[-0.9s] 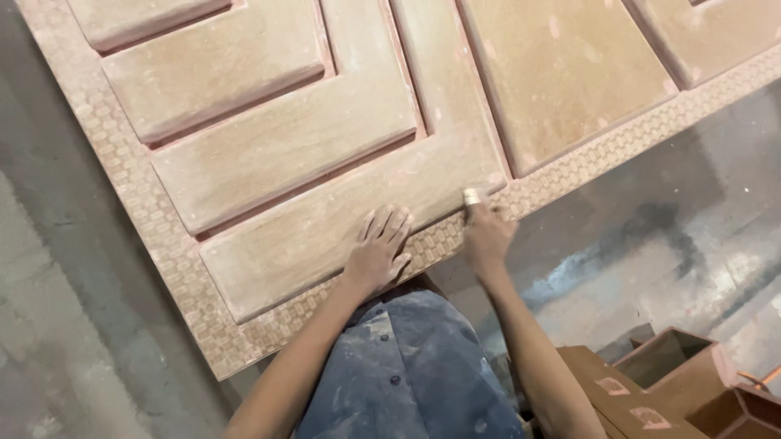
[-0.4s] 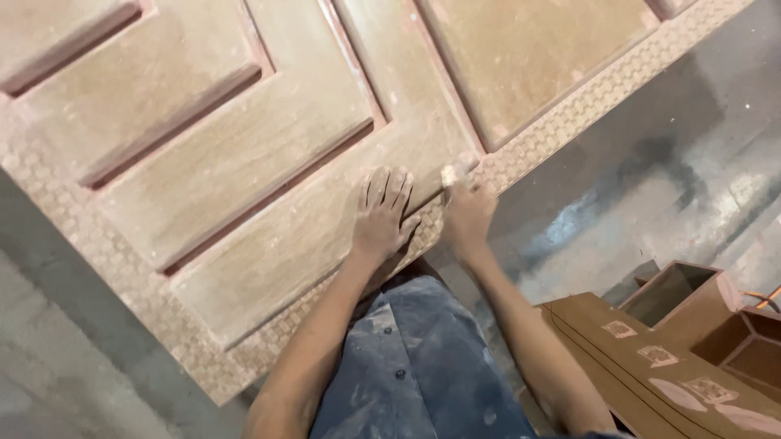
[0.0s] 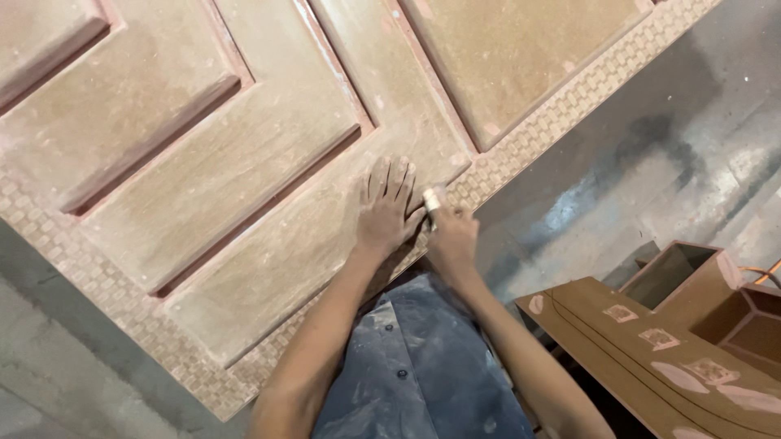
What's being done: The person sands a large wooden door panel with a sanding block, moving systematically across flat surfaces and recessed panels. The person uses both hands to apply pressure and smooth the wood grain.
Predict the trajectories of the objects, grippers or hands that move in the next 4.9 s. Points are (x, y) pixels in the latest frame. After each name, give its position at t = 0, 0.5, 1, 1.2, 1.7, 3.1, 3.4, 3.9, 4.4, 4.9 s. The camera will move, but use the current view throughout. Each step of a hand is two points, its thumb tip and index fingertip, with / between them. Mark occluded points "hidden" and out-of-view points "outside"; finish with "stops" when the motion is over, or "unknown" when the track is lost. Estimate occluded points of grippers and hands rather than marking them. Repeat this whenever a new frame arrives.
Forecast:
small grey sanding block: (436, 205) (458, 176) (455, 182) (486, 166) (459, 152) (453, 157) (453, 158) (458, 154) (445, 165) (447, 166)
left hand: (422, 211)/(412, 166) (422, 190)/(419, 152) (419, 181)/(415, 147) stops
right hand: (436, 219)/(436, 199) (454, 195)/(454, 163) (453, 204)/(453, 177) (477, 189)/(482, 165) (435, 181)/(452, 146) (425, 181)/(452, 155) (425, 174)/(455, 155) (428, 168)/(459, 149) stops

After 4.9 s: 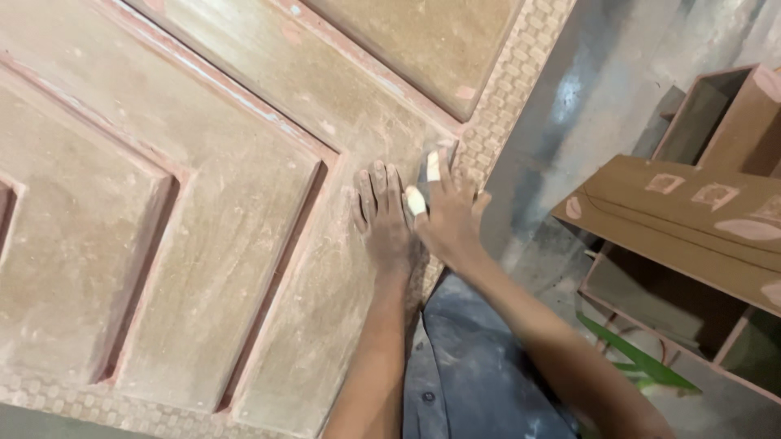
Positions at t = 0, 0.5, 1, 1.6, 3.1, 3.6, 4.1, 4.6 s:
small grey sanding block: (431, 168) (441, 178) (423, 164) (418, 167) (417, 133) (418, 136) (414, 153) (415, 156)
right hand: (408, 182)/(434, 141) (416, 190)/(443, 153) (407, 184)/(432, 145) (408, 187)/(423, 166) (410, 189)/(414, 164) (416, 196)/(422, 165) (408, 184)/(433, 148) (408, 190)/(438, 151)

